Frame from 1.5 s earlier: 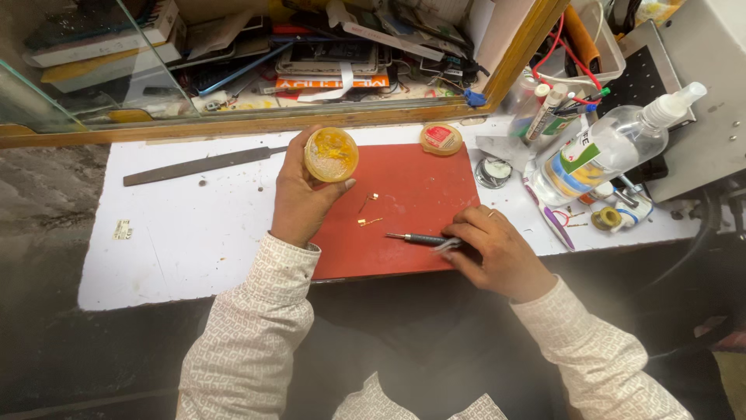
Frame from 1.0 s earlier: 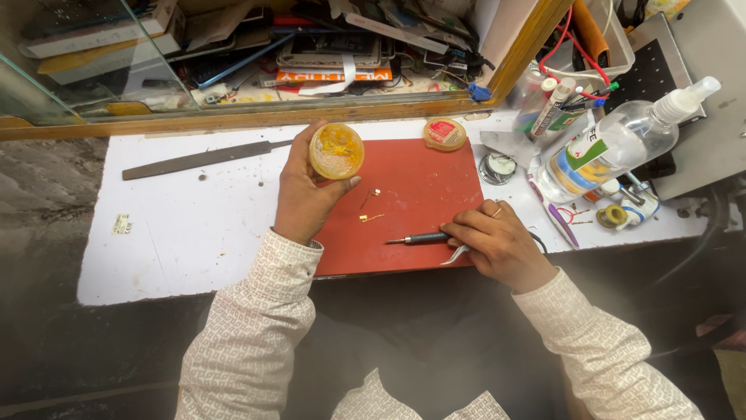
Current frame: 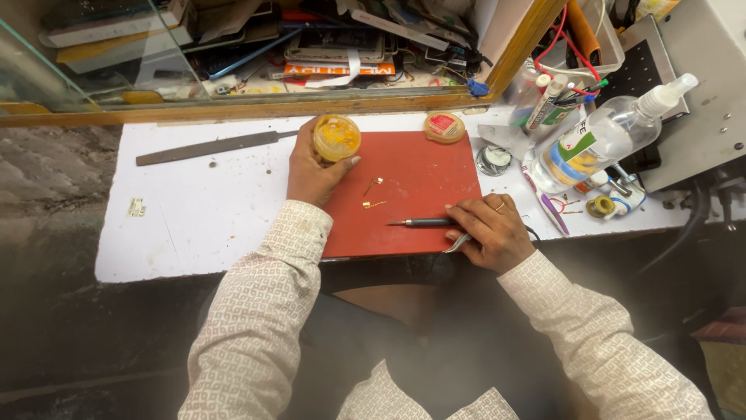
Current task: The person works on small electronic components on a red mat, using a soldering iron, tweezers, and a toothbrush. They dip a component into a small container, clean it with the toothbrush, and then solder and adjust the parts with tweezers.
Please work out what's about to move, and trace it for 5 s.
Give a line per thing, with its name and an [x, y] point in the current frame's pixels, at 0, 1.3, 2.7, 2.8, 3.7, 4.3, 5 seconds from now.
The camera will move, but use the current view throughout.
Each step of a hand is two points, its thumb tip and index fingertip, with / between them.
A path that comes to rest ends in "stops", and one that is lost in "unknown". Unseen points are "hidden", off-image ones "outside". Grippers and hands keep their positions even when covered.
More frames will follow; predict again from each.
small round tub of yellow flux: [337, 138] [332, 137] [505, 269] [500, 264] [471, 221] [472, 222] [461, 272]
black corded soldering iron: [438, 222] [450, 227] [458, 224] [452, 224] [433, 194] [427, 196] [417, 214]
curved metal tweezers: [459, 241] [507, 240] hidden hidden hidden hidden [544, 243]
left hand: [356, 158]/[331, 118] [350, 161]/[324, 116] [501, 302]/[500, 247] [500, 296]/[499, 242] [475, 252]/[473, 192] [476, 247]/[468, 190] [457, 301]/[449, 233]
right hand: [446, 234]/[449, 206] [486, 233]/[504, 217] [537, 274]/[533, 251] [516, 273]/[508, 253] [634, 253]/[630, 249] [698, 43]/[708, 34] [510, 222]/[516, 207]

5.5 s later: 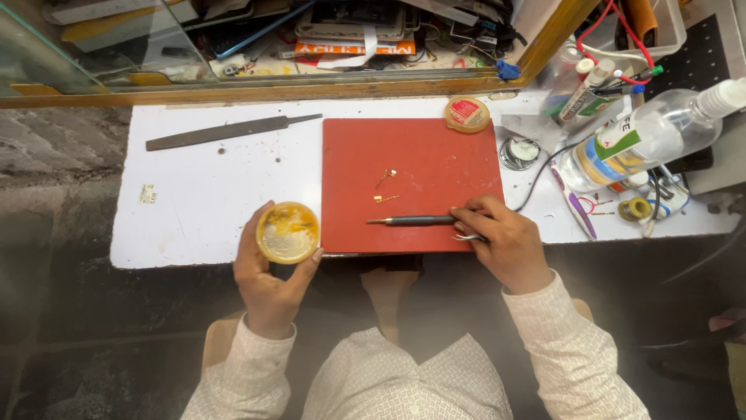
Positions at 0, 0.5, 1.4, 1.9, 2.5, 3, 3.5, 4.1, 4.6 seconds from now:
small round tub of yellow flux: [288, 232] [339, 217] [354, 246] [357, 247] [314, 191] [307, 189] stops
black corded soldering iron: [429, 219] [446, 221] [449, 227] stops
curved metal tweezers: [472, 237] [488, 249] [527, 245] [438, 267] [480, 245] [486, 245] [514, 241] [511, 242] [408, 154]
left hand: [318, 248]/[274, 204] [360, 240]/[331, 188] [372, 272]/[341, 215] [374, 275]/[345, 220] [333, 217]/[290, 170] [376, 217]/[373, 204] [379, 194]/[373, 189] [380, 182]/[371, 183] [366, 207]/[360, 201]
right hand: [460, 230]/[454, 210] [473, 236]/[472, 213] [500, 247]/[507, 215] [438, 286]/[440, 259] [484, 262]/[487, 245] [494, 262]/[498, 247] [515, 259]/[526, 242] [513, 259]/[524, 241] [397, 175]/[404, 171]

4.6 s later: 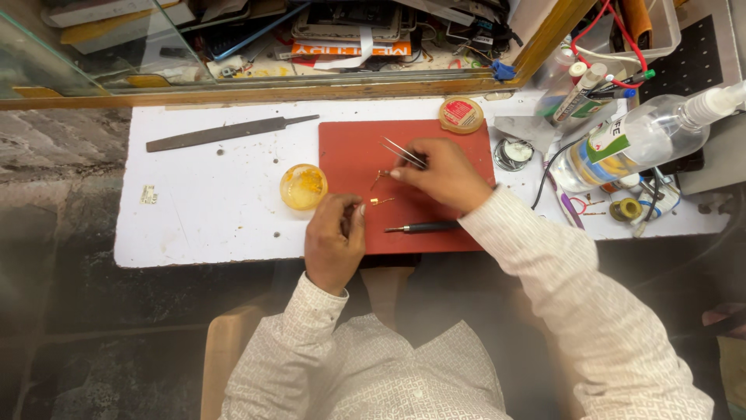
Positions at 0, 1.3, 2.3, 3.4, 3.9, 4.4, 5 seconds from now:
curved metal tweezers: [406, 153] [435, 196] [442, 236] hidden [440, 256] [471, 259] [480, 263]
tiny gold component with wire leads: [382, 175] [402, 200] [405, 253] [403, 275] [407, 284] [375, 188] [374, 181]
left hand: [363, 207]/[357, 201] [378, 211]/[393, 203] [391, 247]/[394, 252] [402, 281]/[404, 277] [409, 290]/[404, 283] [365, 192]/[365, 191] [377, 201]/[374, 198]
right hand: [394, 174]/[402, 169] [418, 204]/[422, 198] [422, 249]/[419, 253] [408, 283]/[409, 271] [417, 271]/[413, 272] [440, 268]/[439, 260] [454, 272]/[451, 259]

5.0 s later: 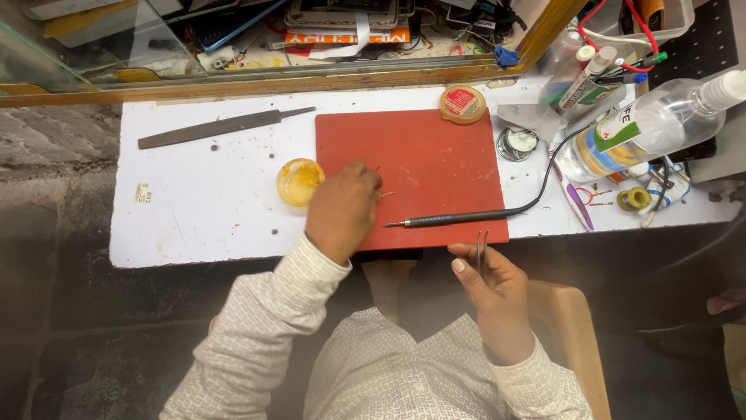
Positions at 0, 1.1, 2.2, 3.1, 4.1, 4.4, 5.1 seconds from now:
curved metal tweezers: [481, 255] [476, 263] [439, 245] [290, 170] [424, 238] [421, 251] [447, 148]
tiny gold component with wire leads: [384, 195] [380, 196] [344, 230] [290, 257] [352, 234] [370, 234] [393, 199]
left hand: [375, 193]/[373, 190] [381, 200]/[367, 190] [342, 237]/[338, 221] [288, 261]/[284, 247] [346, 236]/[333, 212] [363, 235]/[346, 210] [385, 194]/[381, 190]
right hand: [455, 265]/[452, 251] [452, 271]/[446, 262] [445, 263]/[445, 239] [307, 174]/[297, 170] [439, 254]/[442, 238] [436, 266]/[440, 251] [452, 156]/[456, 148]

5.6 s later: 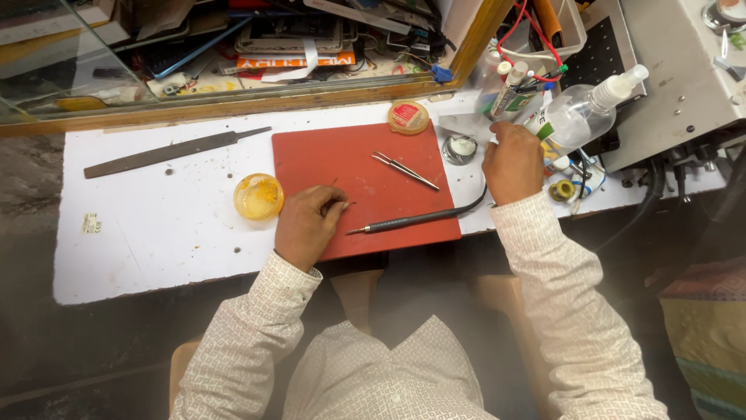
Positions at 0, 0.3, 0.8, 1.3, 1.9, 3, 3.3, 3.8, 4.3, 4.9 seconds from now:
white and purple toothbrush: hidden hidden hidden [465, 130] [456, 94] [688, 47] [656, 58] hidden hidden hidden
grey folded scrap of sandpaper: [462, 125] [462, 125] [452, 112] [417, 119] stops
left hand: [344, 203]/[342, 199] [345, 200]/[342, 196] [341, 200]/[344, 193] [345, 201]/[341, 199] [341, 211]/[343, 206] [349, 211]/[343, 184] [397, 251]/[395, 216] [392, 237]/[394, 228] [380, 226]/[375, 198] [323, 220]/[342, 207]
right hand: [494, 142]/[493, 129] [485, 138]/[482, 119] [481, 135]/[481, 103] [482, 88]/[478, 77] [456, 99]/[464, 85] [667, 55]/[662, 34] [658, 50]/[638, 42] [650, 64]/[633, 69] [645, 70]/[634, 74] [648, 71]/[641, 74]

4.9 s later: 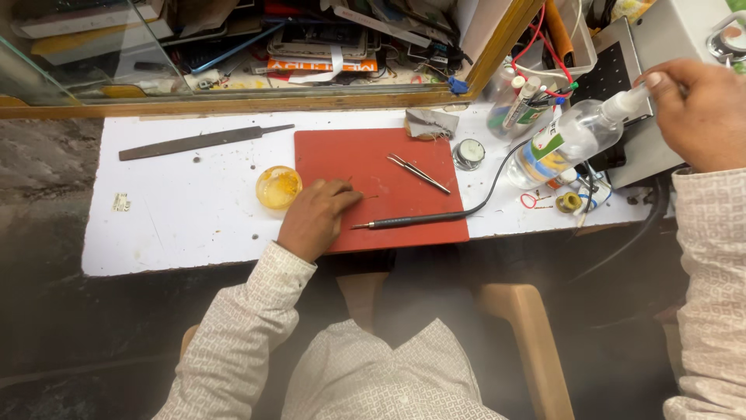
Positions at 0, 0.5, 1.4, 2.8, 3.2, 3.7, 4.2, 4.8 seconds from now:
tiny gold component with wire leads: [368, 196] [371, 195] [305, 236] [307, 234] hidden hidden hidden hidden
white and purple toothbrush: hidden [444, 334] [346, 278] [398, 205] [400, 194] [392, 190] [376, 196] [390, 173]
left hand: [338, 205]/[357, 194] [361, 198]/[358, 195] [296, 239]/[291, 237] [297, 231]/[299, 230] [318, 216]/[332, 196] [323, 211]/[329, 194] [321, 214]/[330, 187] [320, 217]/[332, 189]
right hand: [659, 80]/[652, 83] [451, 317]/[432, 313] [360, 315]/[351, 283] [423, 232]/[404, 202] [424, 210]/[409, 193] [420, 208]/[401, 192] [400, 209]/[387, 200] [416, 186]/[401, 174]

